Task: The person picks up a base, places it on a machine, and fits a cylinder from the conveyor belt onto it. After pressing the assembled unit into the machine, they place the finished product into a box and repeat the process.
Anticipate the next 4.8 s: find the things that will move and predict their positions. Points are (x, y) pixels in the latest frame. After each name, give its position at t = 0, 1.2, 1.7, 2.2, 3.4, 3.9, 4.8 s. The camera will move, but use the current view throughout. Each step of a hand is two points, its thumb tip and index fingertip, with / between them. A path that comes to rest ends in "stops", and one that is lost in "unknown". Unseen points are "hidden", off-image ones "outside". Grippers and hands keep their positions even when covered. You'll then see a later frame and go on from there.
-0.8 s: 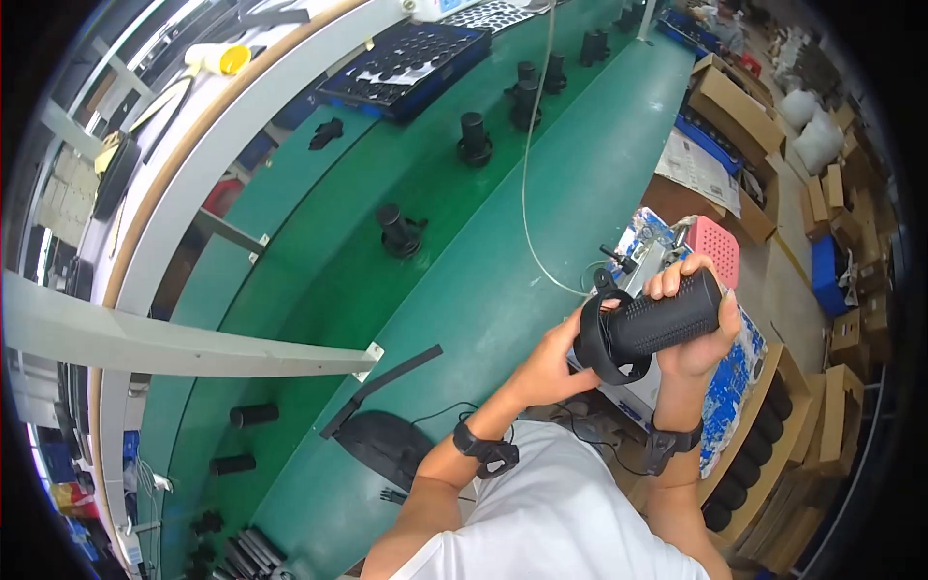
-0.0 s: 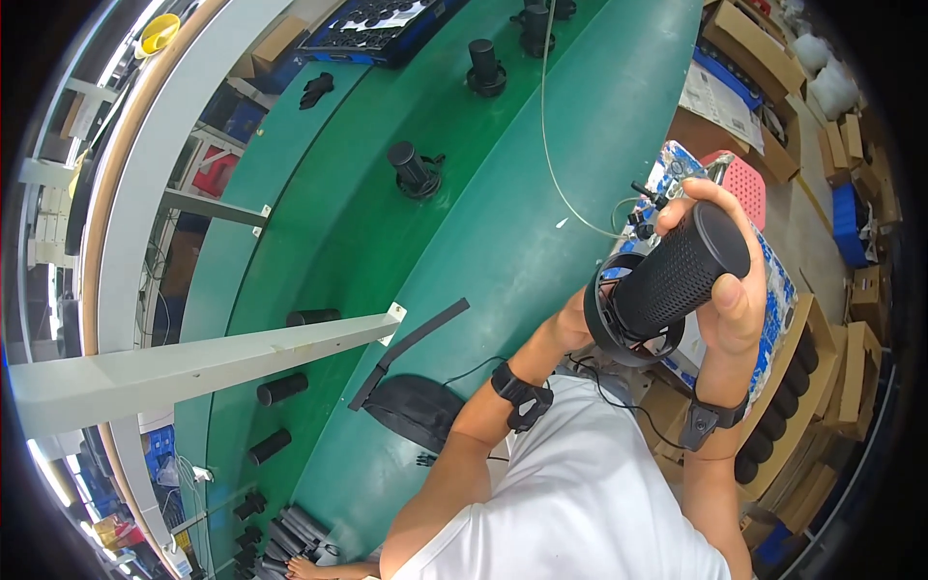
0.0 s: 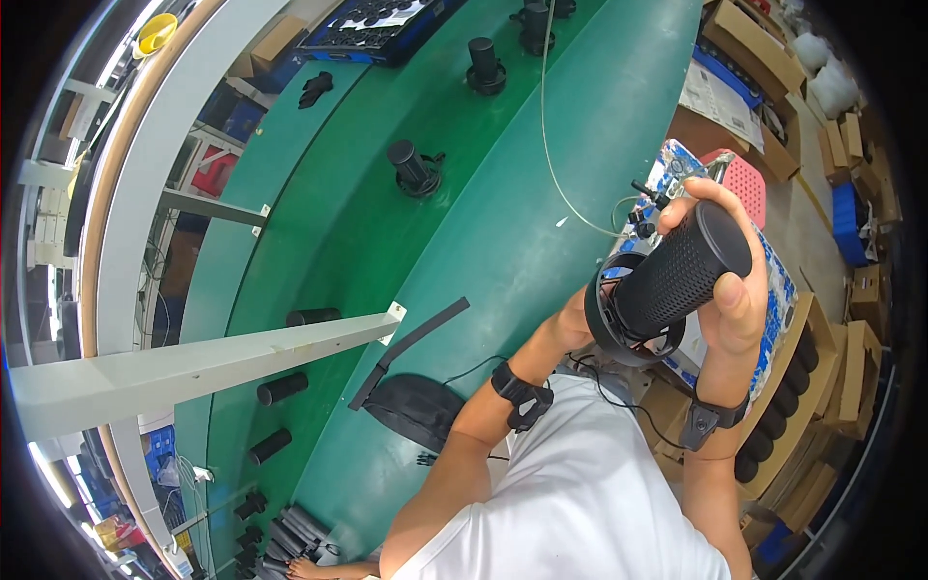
black cylinder with ring base: (670, 284) (664, 280) (391, 224) (376, 219) (506, 207) stops
bunch of black ring bases: hidden hidden hidden hidden (735, 464) (733, 458) (728, 338)
left hand: (610, 329)/(650, 282) (572, 261)/(573, 248) (420, 219)/(376, 213) (364, 209)/(340, 213) (520, 348)/(512, 332) (550, 374)/(545, 361) (542, 402)/(541, 396)
right hand: (736, 291)/(685, 183) (663, 287)/(683, 223) (664, 341)/(663, 312) (690, 422)/(692, 416) (728, 464)/(748, 462) (730, 464)/(747, 460) (740, 344)/(740, 330)

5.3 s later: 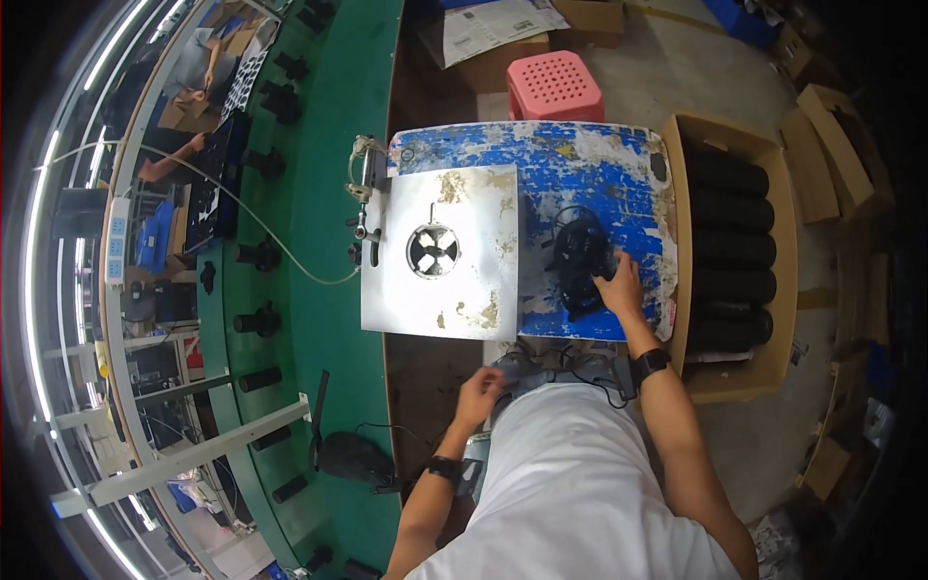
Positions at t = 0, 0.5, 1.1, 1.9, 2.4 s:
bunch of black ring bases: (580, 261) (563, 261) (572, 240) stops
left hand: (499, 382)/(500, 374) (547, 315)/(557, 312) (540, 314)/(549, 314) (558, 327)/(561, 331) (556, 330)/(560, 332)
right hand: (598, 279)/(617, 254) (565, 281)/(580, 266) (626, 294)/(630, 285) (672, 340)/(700, 320) (659, 333)/(677, 318)

